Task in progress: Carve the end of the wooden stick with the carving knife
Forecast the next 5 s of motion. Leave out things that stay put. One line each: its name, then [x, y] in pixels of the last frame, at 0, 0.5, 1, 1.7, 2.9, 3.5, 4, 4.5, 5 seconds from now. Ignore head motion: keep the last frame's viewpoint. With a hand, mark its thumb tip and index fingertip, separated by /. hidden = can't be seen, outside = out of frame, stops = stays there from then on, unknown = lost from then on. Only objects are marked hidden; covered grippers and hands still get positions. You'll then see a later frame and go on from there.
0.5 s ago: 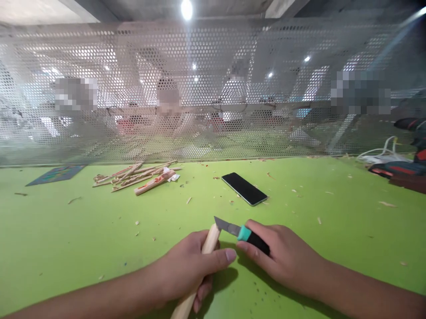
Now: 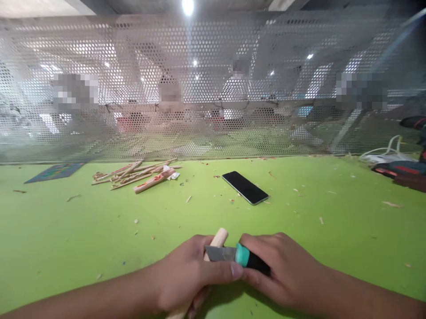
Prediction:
thick pale wooden stick: [202, 275] [209, 268] [201, 276] [198, 275] [200, 275] [193, 277] [202, 280] [203, 278] [205, 267]
carving knife with black and teal handle: [240, 255] [243, 218] [243, 247] [242, 229] [242, 246] [239, 241] [246, 228] [243, 253] [242, 252]
left hand: [249, 273]/[226, 276] [247, 262]/[218, 276] [244, 256]/[226, 274] [233, 244]/[224, 258] [239, 257]/[233, 258] [239, 247]/[213, 276] [228, 237]/[224, 274] [247, 264]/[225, 282] [245, 257]/[217, 287]
right hand: [235, 274]/[252, 269] [234, 228]/[249, 240] [235, 264]/[252, 260] [234, 237]/[253, 247] [236, 264]/[253, 259] [231, 251]/[249, 253] [237, 239]/[255, 248] [235, 272]/[254, 267] [234, 272]/[252, 268]

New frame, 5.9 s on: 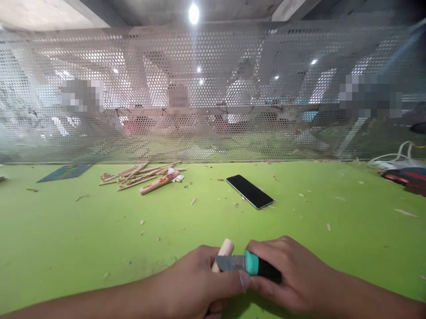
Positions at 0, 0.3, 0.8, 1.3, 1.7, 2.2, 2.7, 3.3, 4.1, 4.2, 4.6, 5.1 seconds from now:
thick pale wooden stick: [214, 272] [209, 284] [218, 280] [210, 292] [207, 292] [208, 293] [206, 290] [212, 295] stops
carving knife with black and teal handle: [250, 263] [247, 264] [249, 225] [249, 242] [250, 256] [249, 268] [245, 261] [250, 226] [248, 233] stops
left hand: [261, 277]/[230, 294] [264, 286]/[230, 291] [258, 278]/[226, 302] [252, 268]/[225, 294] [257, 299]/[232, 302] [255, 303]/[226, 315] [246, 307]/[219, 317] [253, 297]/outside [259, 294]/[225, 314] [257, 290]/[224, 315] [255, 286]/outside [255, 289]/outside
right hand: [243, 285]/[259, 277] [241, 285]/[257, 277] [240, 240]/[253, 249] [240, 258]/[260, 261] [243, 277]/[259, 270] [246, 289]/[259, 276] [240, 279]/[255, 270] [242, 231]/[255, 238] [241, 244]/[257, 246] stops

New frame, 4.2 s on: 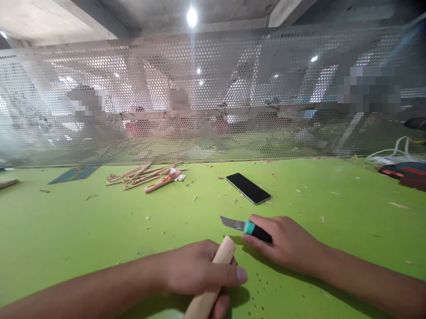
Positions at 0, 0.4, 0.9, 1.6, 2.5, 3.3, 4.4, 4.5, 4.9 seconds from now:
left hand: [254, 273]/[224, 298] [251, 271]/[221, 303] [252, 273]/[222, 308] [252, 273]/[222, 305] [252, 274]/[222, 305] [252, 277]/[222, 305] [249, 277]/[223, 313] stops

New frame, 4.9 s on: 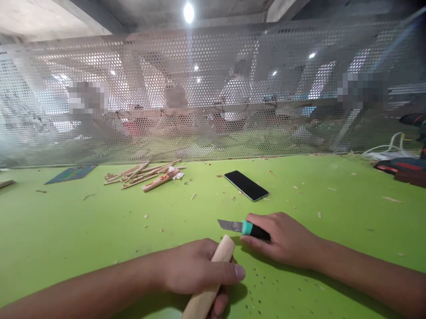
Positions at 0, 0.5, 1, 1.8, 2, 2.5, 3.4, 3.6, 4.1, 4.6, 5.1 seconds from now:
left hand: [250, 273]/[221, 308] [251, 274]/[221, 303] [250, 273]/[220, 303] [250, 273]/[221, 302] [249, 272]/[220, 303] [251, 272]/[222, 300] [249, 273]/[222, 299] [248, 270]/[220, 300] stops

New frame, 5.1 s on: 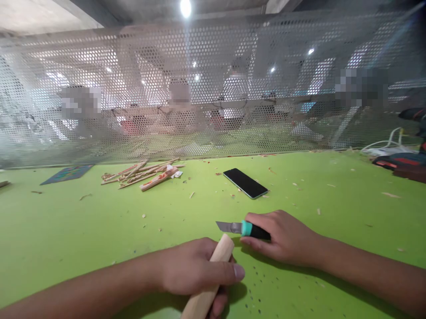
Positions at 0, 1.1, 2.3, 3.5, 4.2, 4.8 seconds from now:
carving knife with black and teal handle: [244, 229] [246, 241] [242, 234] [244, 243] stops
left hand: [249, 270]/[219, 302] [246, 265]/[224, 289] [240, 243]/[226, 270] [246, 256]/[222, 286] [245, 257]/[217, 291] [247, 255]/[218, 293]
right hand: [239, 241]/[256, 238] [241, 260]/[258, 252] [237, 249]/[254, 247] [239, 262]/[257, 253] stops

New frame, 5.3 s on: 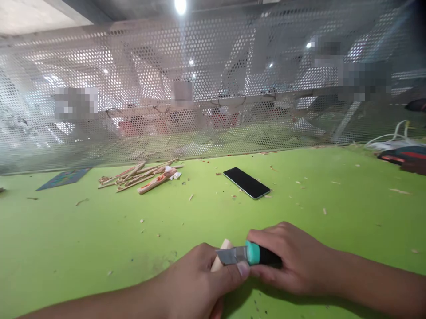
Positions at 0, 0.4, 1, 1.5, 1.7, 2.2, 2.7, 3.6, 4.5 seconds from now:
thick pale wooden stick: [212, 276] [210, 277] [207, 283] stops
left hand: [249, 266]/outside [251, 266]/[219, 311] [251, 266]/[222, 300] [249, 265]/[222, 298] [249, 265]/[222, 300] [250, 265]/[223, 304] [249, 266]/[222, 303] stops

